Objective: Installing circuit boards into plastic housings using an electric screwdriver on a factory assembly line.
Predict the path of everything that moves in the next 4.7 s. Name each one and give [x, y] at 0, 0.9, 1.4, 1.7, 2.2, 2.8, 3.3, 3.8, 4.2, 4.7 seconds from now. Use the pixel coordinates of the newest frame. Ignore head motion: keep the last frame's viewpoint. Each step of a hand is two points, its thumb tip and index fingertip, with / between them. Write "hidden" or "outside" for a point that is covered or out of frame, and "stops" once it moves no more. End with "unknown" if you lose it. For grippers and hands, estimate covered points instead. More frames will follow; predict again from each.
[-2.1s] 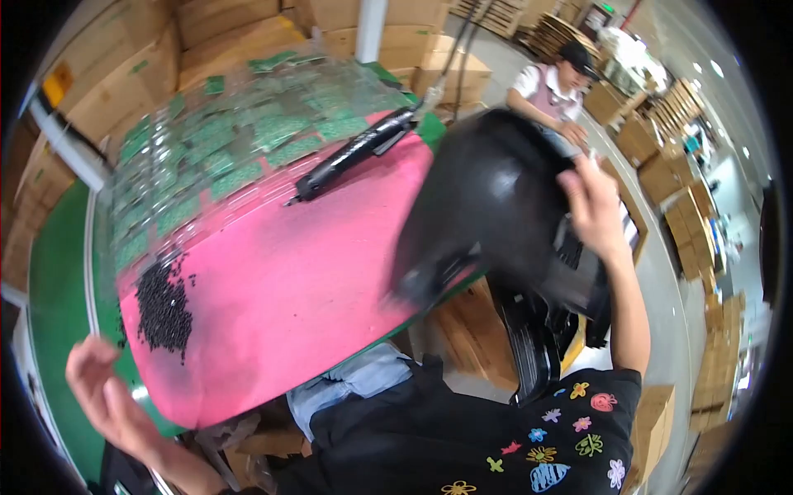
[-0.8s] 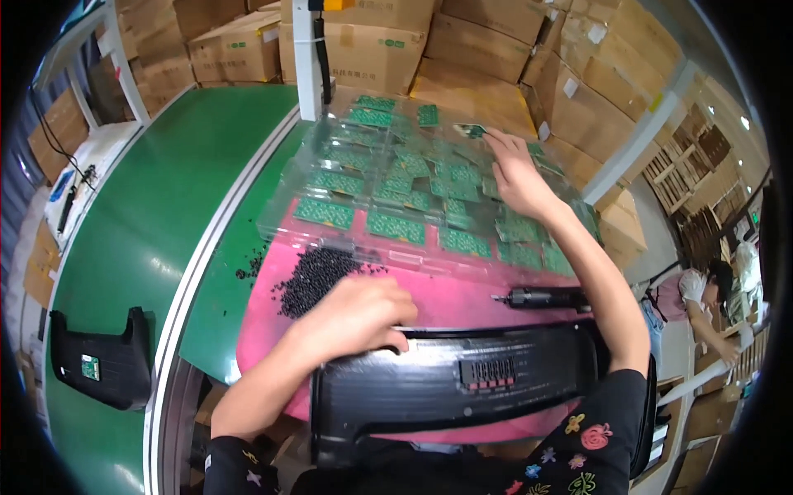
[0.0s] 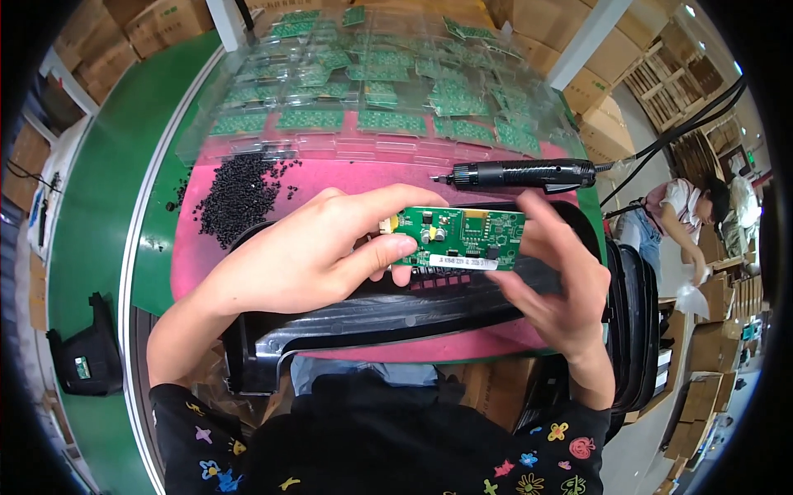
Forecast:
green circuit board: [456, 239] [434, 273] [434, 271] [432, 267] [443, 265] stops
black electric screwdriver: [520, 174] [520, 174] [520, 174] [520, 174] [508, 127] [592, 212] [582, 265] [573, 268] [560, 246] [534, 257]
bunch of small black screws: hidden hidden hidden hidden hidden hidden [445, 273] [445, 278] [439, 270] [429, 258]
left hand: [408, 240]/[433, 204] [383, 303]/[392, 251] [387, 298]/[393, 247] [386, 290]/[392, 239] [292, 193]/[289, 177] [337, 192]/[338, 183] [431, 283]/[436, 263] [430, 278]/[433, 266] [413, 269]/[422, 249] [423, 277]/[429, 262]
right hand: [496, 273]/[523, 199] [475, 292]/[473, 242] [476, 292]/[474, 237] [561, 213]/[577, 170] [544, 118]/[572, 95] [674, 203]/[632, 167] [690, 298]/[653, 244] [686, 327]/[655, 262] [669, 306]/[624, 233] [650, 340]/[615, 261]

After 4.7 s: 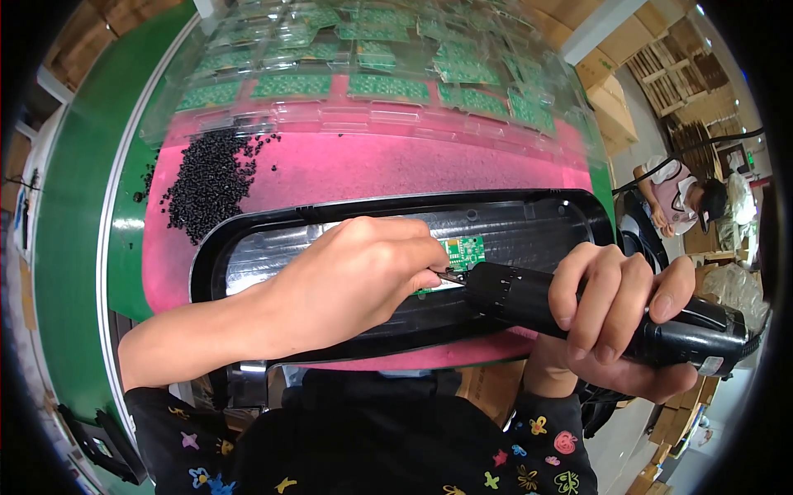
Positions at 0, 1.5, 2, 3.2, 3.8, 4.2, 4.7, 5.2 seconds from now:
green circuit board: [454, 257] [443, 266] [446, 265] [425, 271] stops
black electric screwdriver: [601, 314] [614, 217] [609, 197] [610, 307] [558, 214] [550, 201] [562, 319] [576, 322]
bunch of small black screws: [446, 273] [485, 241] [484, 238] [414, 276] [374, 258] [366, 249] [365, 284] [409, 299]
left hand: [431, 283]/[439, 265] [393, 300]/[395, 250] [398, 300]/[396, 254] [400, 272]/[430, 248] [350, 234]/[400, 213] [359, 226]/[405, 206] [374, 274]/[444, 236] [392, 296]/[408, 275]
right hand: [683, 395]/[668, 306] [669, 223]/[599, 172] [628, 199]/[565, 161] [716, 410]/[697, 266] [579, 247]/[500, 176] [601, 223]/[504, 159] [683, 415]/[651, 301] [699, 404]/[678, 299]

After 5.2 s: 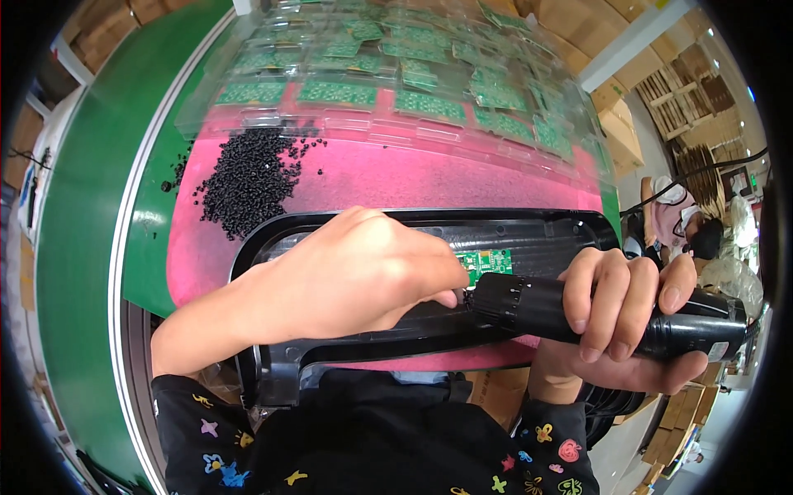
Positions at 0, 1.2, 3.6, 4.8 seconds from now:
black electric screwdriver: [601, 314] [600, 348] [560, 288] [643, 252]
left hand: [434, 298]/[451, 279] [436, 301]/[434, 282] [486, 287]/[483, 251] [282, 252]/[280, 208]
right hand: [700, 376]/[678, 295] [666, 435]/[669, 351] [704, 318]/[685, 289] [643, 284]/[595, 235]

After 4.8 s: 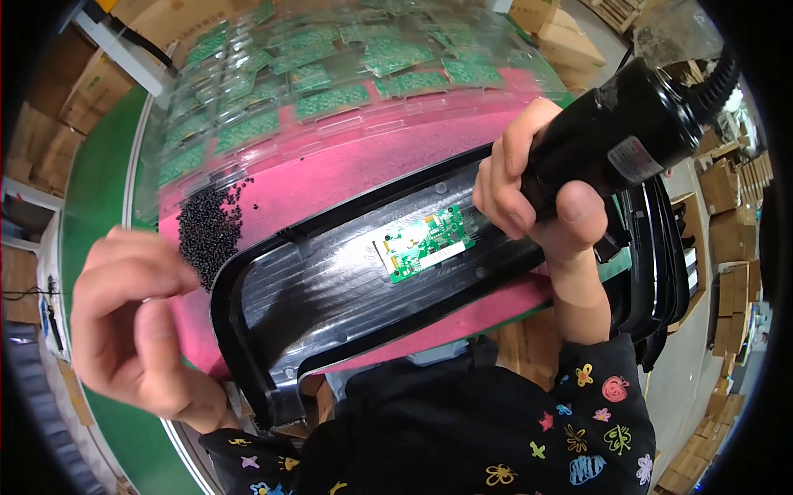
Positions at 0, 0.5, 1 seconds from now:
black plastic housing: [372, 266] [392, 262] [366, 225]
green circuit board: [424, 244] [439, 236] [339, 245]
black electric screwdriver: [589, 148] [546, 135] [485, 94]
left hand: [172, 301]/[161, 273] [277, 393]/[280, 408] [224, 433]/[230, 417]
right hand: [578, 192]/[512, 154] [557, 82]/[532, 92] [677, 134]/[688, 116]

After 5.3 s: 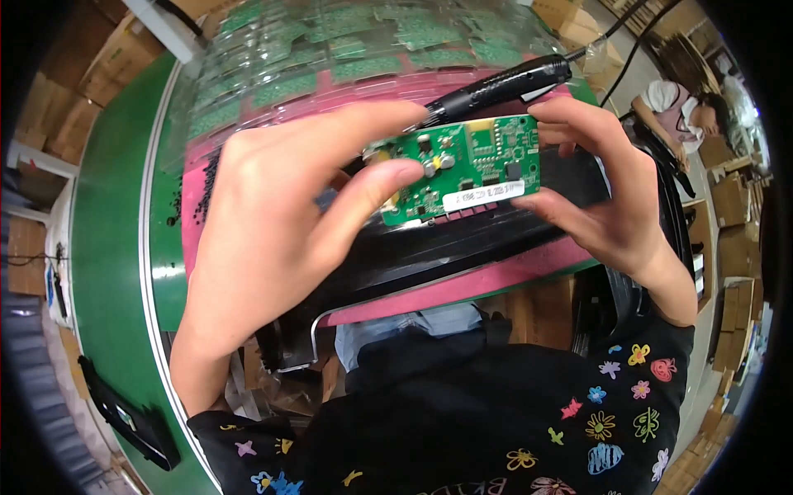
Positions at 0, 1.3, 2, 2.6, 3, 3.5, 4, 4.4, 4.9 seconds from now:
black electric screwdriver: [493, 92] [493, 92] [498, 95] [483, 53] [578, 95] [626, 148] [609, 149] [612, 127] [594, 89]
green circuit board: [456, 170] [462, 198] [465, 201] [465, 201] [465, 201] [465, 201] [465, 201] [470, 200] [475, 200]
bunch of small black screws: hidden hidden hidden hidden [462, 139] [485, 162] [471, 163] [494, 160] [510, 146]
left hand: [375, 181]/[410, 115] [419, 238]/[419, 189] [240, 210]/[237, 180] [271, 143]/[268, 132] [448, 146]/[451, 128] [454, 174]/[460, 163] [449, 194]/[448, 179] [439, 194]/[439, 175] [440, 234]/[432, 216]
right hand: [529, 199]/[535, 112] [512, 220]/[506, 171] [548, 78]/[543, 48] [502, 14]/[493, 15] [674, 60]/[621, 26] [751, 194]/[719, 123] [743, 249]/[725, 161] [732, 235]/[704, 115] [658, 47]/[563, 35]

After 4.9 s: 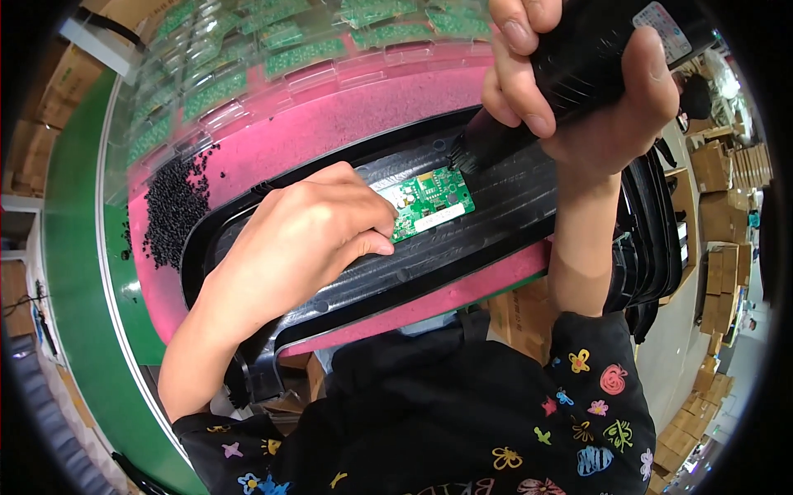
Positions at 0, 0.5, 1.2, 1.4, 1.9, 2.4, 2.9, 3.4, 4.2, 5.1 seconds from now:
black electric screwdriver: [576, 74] [568, 74] [550, 67] [575, 82] [575, 153] [590, 160] [591, 173] [619, 133] [627, 126] [606, 120]
green circuit board: [428, 203] [425, 204] [424, 202] [421, 203] [413, 209] [413, 209] [413, 209] [426, 204] [410, 211] [420, 206]
bunch of small black screws: [457, 156] [452, 157] [442, 157] [436, 159] [400, 195] [413, 189] [410, 205] [477, 158] [492, 127] [478, 133]
left hand: [387, 250]/[376, 229] [379, 246]/[369, 232] [370, 246]/[357, 232] [386, 234]/[373, 215] [402, 220]/[384, 185] [396, 214]/[379, 193] [407, 230]/[389, 198] [406, 241]/[396, 178] [361, 185]/[419, 230] [397, 240]/[391, 187]
right hand: [673, 28]/outside [642, 31]/[510, 11] [561, 12]/[480, 15] [690, 54]/[564, 5] [748, 213]/[693, 88] unknown

